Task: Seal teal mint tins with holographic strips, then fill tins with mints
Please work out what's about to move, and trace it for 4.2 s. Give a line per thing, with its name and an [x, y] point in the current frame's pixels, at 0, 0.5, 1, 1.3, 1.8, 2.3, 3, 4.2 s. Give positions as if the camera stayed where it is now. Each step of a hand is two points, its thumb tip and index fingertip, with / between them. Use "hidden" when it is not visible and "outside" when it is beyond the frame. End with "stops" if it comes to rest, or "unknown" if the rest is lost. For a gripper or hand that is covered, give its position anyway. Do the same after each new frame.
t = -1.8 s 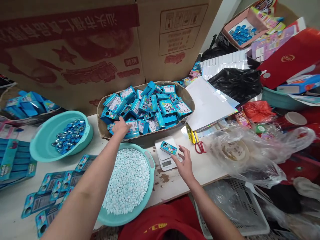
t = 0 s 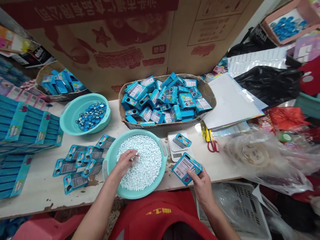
teal mint tin: [186, 169] [196, 167] [201, 168] [202, 168] [195, 170] [164, 162] [145, 165] [149, 165]
left hand: [138, 152]/[138, 153] [176, 137]/[180, 137] [181, 136]/[186, 136] [170, 133]/[173, 135] [141, 149]/[136, 145] [138, 152]/[136, 157] [130, 146]/[131, 150] [140, 149]/[142, 155]
right hand: [188, 169]/[189, 163] [199, 166]/[200, 163] [204, 167]/[205, 164] [204, 168]/[206, 165] [198, 167]/[199, 164] [158, 167]/[163, 158] [140, 169]/[142, 161] [143, 169]/[144, 163]

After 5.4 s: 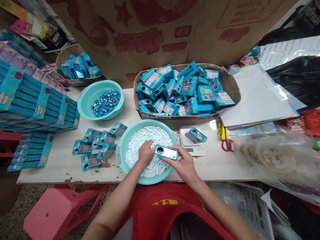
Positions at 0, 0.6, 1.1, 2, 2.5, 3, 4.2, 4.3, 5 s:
teal mint tin: [196, 136] [196, 136] [196, 136] [196, 136] [196, 136] [196, 136] [191, 124] [185, 124] [169, 153]
teal mint tin: [166, 153] [158, 155] [159, 153] [159, 154] [159, 154] [159, 154] [209, 143] [201, 135] [196, 134]
left hand: [156, 144]/[154, 145] [145, 135]/[144, 137] [147, 132]/[147, 136] [148, 132]/[148, 139] [144, 135]/[145, 142] [150, 132]/[148, 138] [188, 127]/[185, 127] [181, 126]/[179, 126] [152, 133]/[163, 143]
right hand: [163, 158]/[167, 149] [155, 157]/[157, 149] [154, 157]/[156, 149] [155, 157]/[157, 148] [154, 159]/[157, 151] [156, 159]/[161, 151] [209, 144]/[214, 140] [204, 137]/[208, 133] [169, 159]/[172, 151]

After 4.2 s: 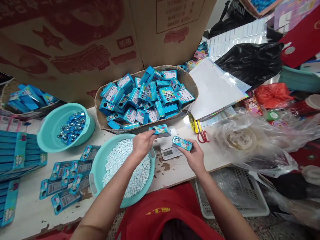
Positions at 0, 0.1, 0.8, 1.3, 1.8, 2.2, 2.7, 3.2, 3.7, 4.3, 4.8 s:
teal mint tin: [160, 131] [152, 133] [139, 169] [164, 166] [195, 160] [195, 161] [183, 142] [171, 136] stops
teal mint tin: [182, 143] [174, 137] [169, 137] [169, 137] [169, 137] [169, 137] [161, 132] [145, 170] [132, 180] [138, 180] [146, 177]
left hand: [156, 135]/[155, 135] [146, 138]/[146, 137] [116, 154]/[133, 159] [114, 160]/[118, 160] [125, 160]/[126, 160] [154, 138]/[154, 139] [156, 136]/[158, 134] [137, 176]/[141, 172] [116, 162]/[125, 168] [120, 164]/[128, 169] [135, 170]/[137, 170]
right hand: [179, 146]/[184, 141] [173, 140]/[177, 135] [137, 178]/[140, 168] [156, 175]/[162, 160] [191, 165]/[197, 159] [192, 165]/[196, 159] [180, 146]/[185, 141] [156, 171]/[161, 154] [129, 189]/[132, 178] [137, 188]/[140, 177] [145, 184]/[147, 175]

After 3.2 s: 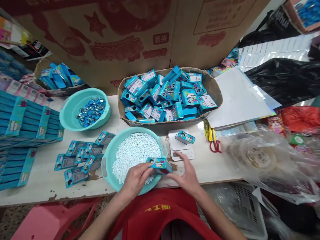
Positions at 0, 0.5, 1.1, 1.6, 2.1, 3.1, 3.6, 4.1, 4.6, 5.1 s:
teal mint tin: [185, 137] [185, 137] [185, 137] [185, 137] [185, 137] [185, 137] [186, 137] [154, 139] [163, 164] [162, 163]
teal mint tin: [158, 165] [147, 170] [154, 171] [160, 169] [176, 178] [193, 170] [195, 176] [188, 148] [182, 137] [182, 137]
left hand: [152, 168]/[155, 166] [133, 151]/[139, 159] [137, 154]/[142, 160] [151, 162]/[151, 162] [155, 151]/[151, 152] [188, 125]/[182, 130] [182, 139]/[182, 136] [149, 145]/[150, 145] [156, 169]/[157, 167] [152, 149]/[153, 156]
right hand: [170, 168]/[177, 153] [143, 178]/[147, 169] [152, 180]/[155, 170] [159, 178]/[162, 170] [181, 188]/[182, 177] [199, 177]/[199, 170] [200, 181]/[201, 175] [188, 153]/[191, 148] [164, 171]/[167, 157] [160, 169]/[163, 162]

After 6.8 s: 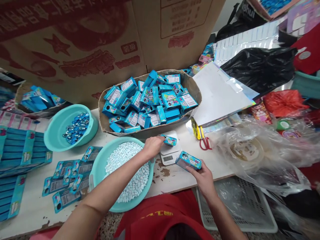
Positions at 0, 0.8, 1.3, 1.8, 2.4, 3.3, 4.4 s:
teal mint tin: [189, 161] [169, 143] [169, 143] [169, 143] [92, 151] [36, 199] [36, 199]
teal mint tin: [169, 141] [158, 169] [152, 173] [159, 185] [175, 143] [130, 166] [140, 166]
left hand: [163, 142]/[165, 143] [137, 158]/[142, 163] [133, 160]/[137, 162] [141, 161]/[145, 153] [83, 158]/[78, 146] [74, 171]/[92, 161] [119, 168]/[122, 160]
right hand: [187, 166]/[190, 160] [152, 177]/[155, 167] [146, 182]/[148, 172] [153, 193]/[155, 181] [167, 146]/[177, 139] [125, 175]/[125, 165] [134, 174]/[137, 166]

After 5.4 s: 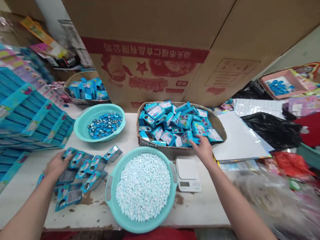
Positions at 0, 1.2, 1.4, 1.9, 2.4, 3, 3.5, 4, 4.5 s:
teal mint tin: [188, 139] [169, 211] [165, 213] [175, 210] [155, 187] [154, 187] [154, 187] [156, 184] [159, 184]
left hand: [72, 152]/[66, 152] [141, 168]/[142, 169] [141, 168]/[145, 168] [146, 168]/[146, 171] [140, 164]/[143, 169] [143, 162]/[144, 167] [143, 163]/[144, 168] [147, 165]/[149, 168] [141, 159]/[146, 163]
right hand: [189, 139]/[195, 136] [188, 200]/[169, 197] [187, 194]/[166, 191] [185, 199]/[169, 196] [150, 194]/[153, 183] [148, 190]/[151, 180] [148, 192]/[150, 181] [151, 190]/[154, 179] [157, 192]/[161, 180]

